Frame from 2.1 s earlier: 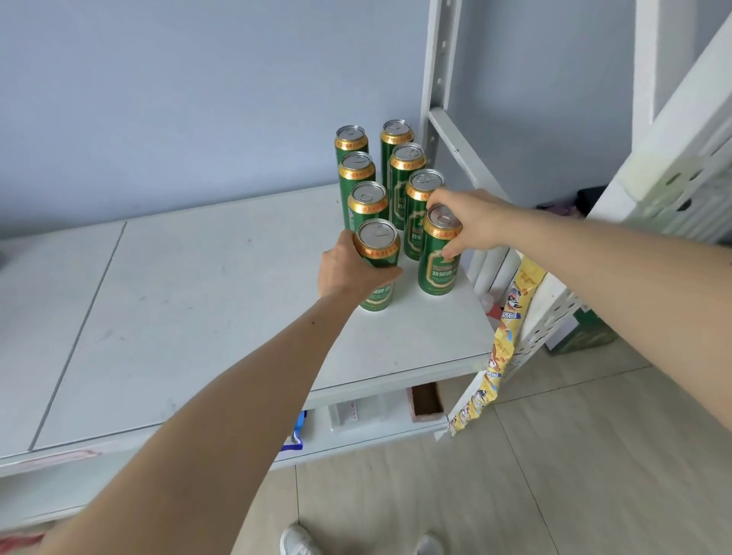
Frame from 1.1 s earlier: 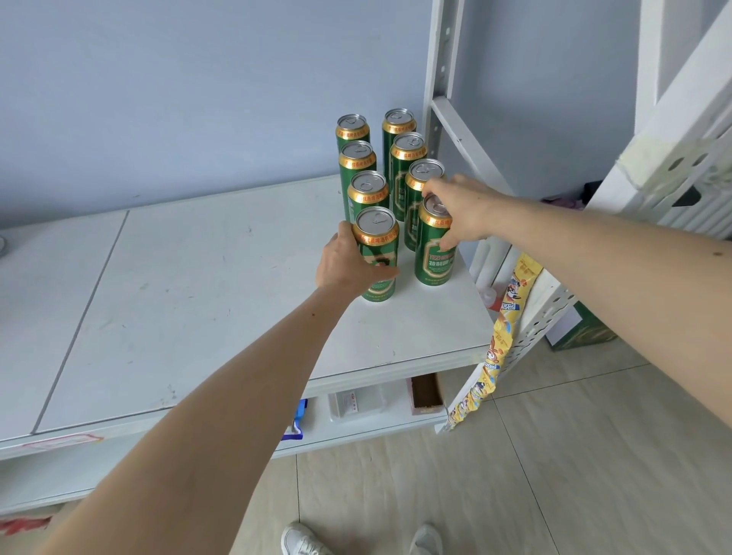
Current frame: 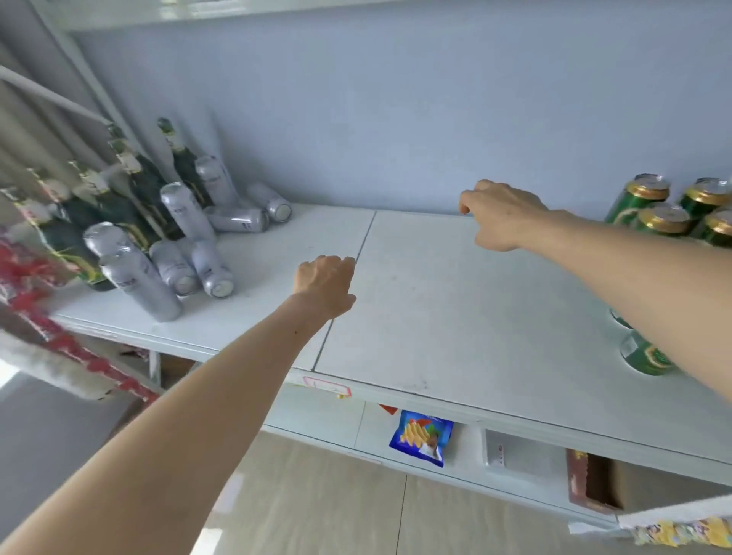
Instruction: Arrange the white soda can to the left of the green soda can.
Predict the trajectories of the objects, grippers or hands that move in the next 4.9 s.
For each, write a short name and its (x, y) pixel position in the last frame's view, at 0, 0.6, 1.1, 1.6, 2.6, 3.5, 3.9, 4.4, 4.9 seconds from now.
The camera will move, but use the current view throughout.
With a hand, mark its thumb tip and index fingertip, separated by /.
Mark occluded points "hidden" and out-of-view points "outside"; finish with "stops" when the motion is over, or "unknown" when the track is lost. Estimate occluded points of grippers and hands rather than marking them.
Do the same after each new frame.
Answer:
white soda can: (142, 284) (142, 284) (142, 284) (140, 286) (180, 277) (188, 277) (193, 274) (246, 263) (376, 251)
white soda can: (212, 269) (212, 269) (212, 269) (207, 269) (253, 254) (249, 255) (263, 254) (326, 253) (475, 254)
left hand: (349, 288)/(345, 271) (166, 299)/(158, 285) (126, 326)/(109, 314) (143, 323)/(134, 296) (187, 309)/(175, 288) (195, 308)/(182, 287) (199, 310)/(186, 287) (242, 301)/(241, 276) (376, 293)/(367, 267)
right hand: (493, 227)/(468, 213) (266, 238)/(254, 223) (182, 277)/(201, 251) (180, 295)/(203, 266) (236, 250)/(227, 221) (206, 251)/(228, 230) (221, 246)/(243, 230) (283, 241)/(310, 222) (445, 240)/(473, 218)

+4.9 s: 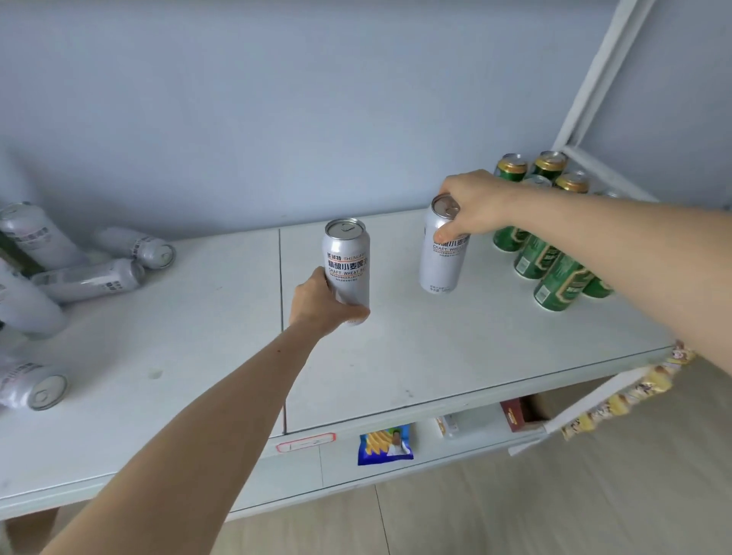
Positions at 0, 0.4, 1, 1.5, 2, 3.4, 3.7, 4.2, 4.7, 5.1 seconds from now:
white soda can: (347, 268) (417, 236) (435, 202) (436, 197) (433, 194) hidden hidden hidden hidden hidden
white soda can: (444, 246) (506, 218) (500, 187) (482, 186) (479, 191) hidden hidden hidden hidden hidden
white soda can: (29, 383) (29, 383) (29, 383) (29, 383) (29, 383) (29, 383) (29, 383) (29, 383) (29, 383) (20, 371)
left hand: (366, 312)/(341, 287) (432, 277)/(406, 255) (447, 235)/(424, 219) (449, 225)/(425, 214) (453, 220)/(424, 210) (194, 344)/(170, 321) (51, 414)/(17, 393) outside outside outside
right hand: (433, 239)/(446, 212) (502, 212)/(515, 189) (496, 179)/(506, 162) (479, 179)/(488, 166) (474, 180)/(487, 168) (271, 235)/(262, 203) (149, 292)/(139, 255) (25, 356)/(20, 320) (3, 410)/(42, 356) (27, 400)/(53, 349)

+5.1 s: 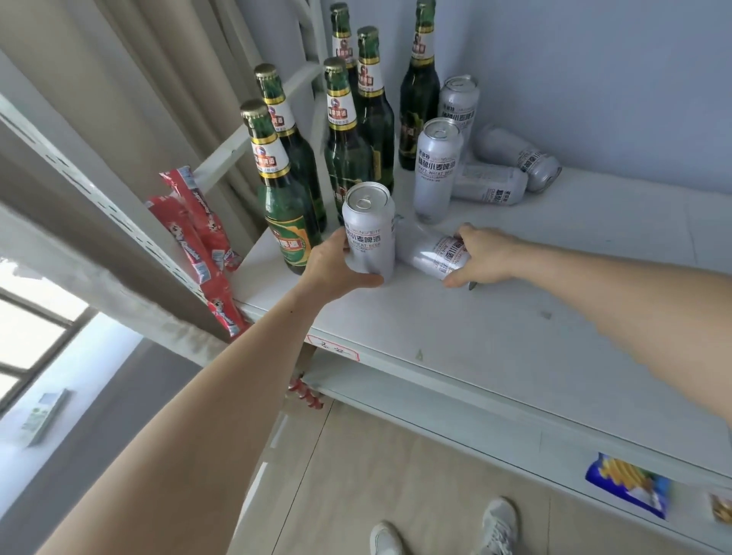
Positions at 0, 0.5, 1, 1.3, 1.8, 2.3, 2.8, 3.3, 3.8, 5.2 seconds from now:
white soda can: (369, 231) (369, 233) (373, 233) (387, 234) (497, 228) outside outside outside outside outside
white soda can: (432, 251) (481, 241) (480, 247) (490, 246) (653, 258) outside outside outside outside outside
left hand: (384, 280)/(357, 237) (388, 284)/(369, 249) (394, 279)/(372, 244) (405, 279)/(382, 240) (504, 280)/(485, 241) outside outside outside outside outside
right hand: (443, 283)/(457, 241) (494, 242)/(489, 188) (487, 248)/(477, 199) (485, 237)/(497, 196) (672, 249)/(687, 212) outside outside outside outside outside

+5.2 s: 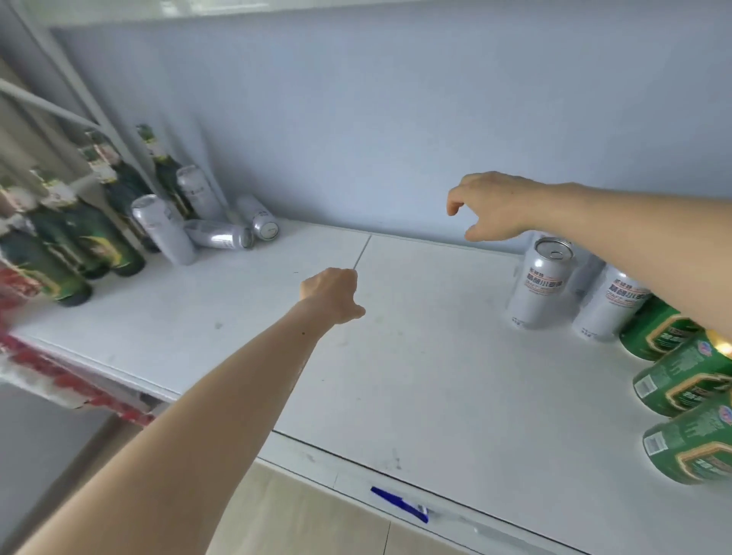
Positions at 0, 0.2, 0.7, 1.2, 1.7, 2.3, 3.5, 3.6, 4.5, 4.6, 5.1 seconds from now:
white soda can: (164, 230) (164, 230) (164, 230) (164, 230) (164, 230) (160, 233) (185, 248) (192, 248) (387, 308) (410, 319) (503, 323)
white soda can: (220, 235) (220, 235) (220, 235) (220, 235) (220, 235) (219, 244) (255, 256) (265, 260) (518, 385) (552, 389) (603, 351)
left hand: (356, 304)/(350, 290) (265, 311)/(258, 296) (90, 320)/(84, 302) (111, 280)/(96, 262) (154, 264)/(138, 241) (165, 260)/(159, 241) (176, 278)/(187, 257) (183, 280)/(195, 257) (383, 353)/(384, 315) (401, 367)/(402, 326) (493, 368)/(484, 330)
right hand: (468, 228)/(450, 210) (378, 231)/(365, 213) (208, 247)/(201, 231) (192, 235)/(192, 219) (202, 251)/(209, 223) (208, 251)/(212, 227) (218, 241)/(232, 222) (228, 245)/(243, 224) (501, 382)/(521, 334) (540, 387)/(563, 340) (602, 346)/(625, 306)

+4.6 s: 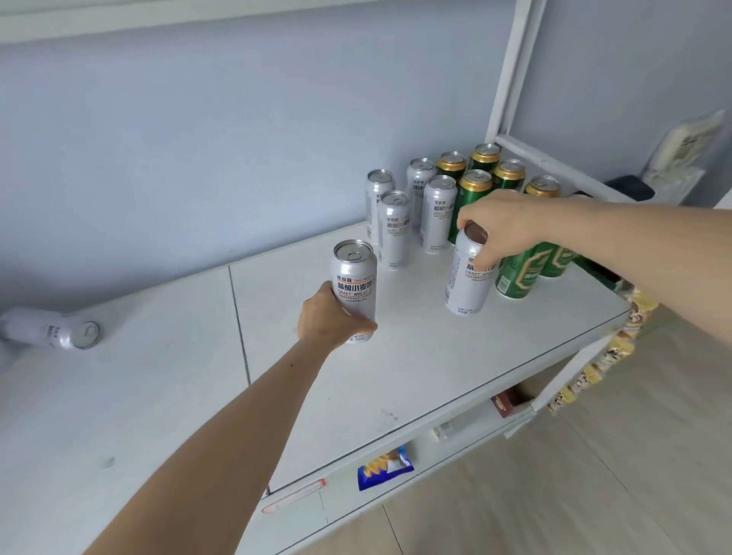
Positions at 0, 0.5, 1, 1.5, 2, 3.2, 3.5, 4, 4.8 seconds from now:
white soda can: (355, 288) (414, 255) (428, 242) (428, 246) (427, 238) stops
white soda can: (471, 271) (474, 238) (473, 234) (474, 235) (476, 236) hidden hidden hidden hidden
white soda can: (51, 330) (51, 330) (51, 330) (51, 330) (51, 330) (51, 330) (51, 330) (51, 330) (78, 322)
left hand: (372, 326)/(349, 300) (423, 291)/(400, 272) (438, 278)/(411, 264) (443, 278)/(408, 267) (438, 285)/(402, 266) (91, 423)/(66, 404) outside outside outside
right hand: (473, 266)/(464, 234) (476, 233)/(471, 205) (477, 232)/(470, 207) (475, 228)/(472, 208) (471, 233)/(477, 211) (230, 248)/(221, 234) (123, 294)/(119, 280) (47, 337)/(49, 310) (90, 331)/(82, 306)

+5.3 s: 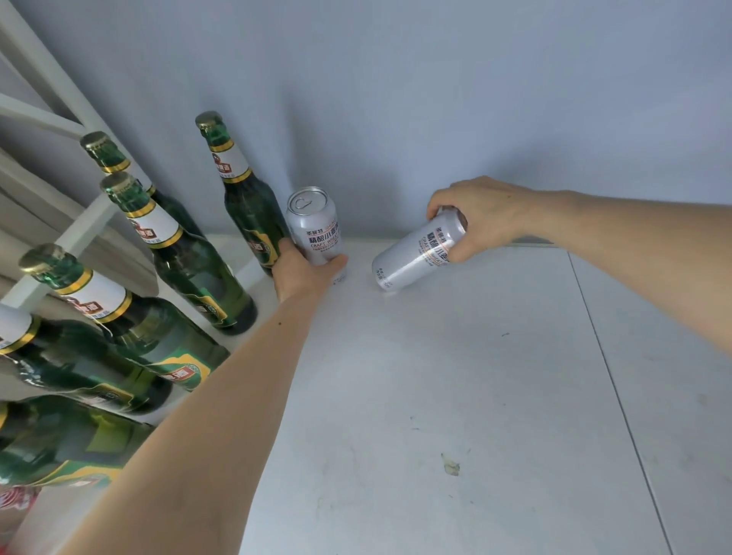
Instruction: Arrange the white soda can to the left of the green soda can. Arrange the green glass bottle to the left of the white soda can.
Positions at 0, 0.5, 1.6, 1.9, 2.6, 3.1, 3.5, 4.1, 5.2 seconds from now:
white soda can: (317, 232) (328, 252) (592, 356) outside outside outside outside outside outside
white soda can: (419, 252) (438, 253) outside outside outside outside outside outside outside
left hand: (345, 255)/(302, 247) (360, 276)/(329, 259) (608, 406)/(567, 350) outside outside outside outside outside outside
right hand: (449, 258)/(430, 221) (441, 245)/(427, 216) outside outside outside outside outside outside outside

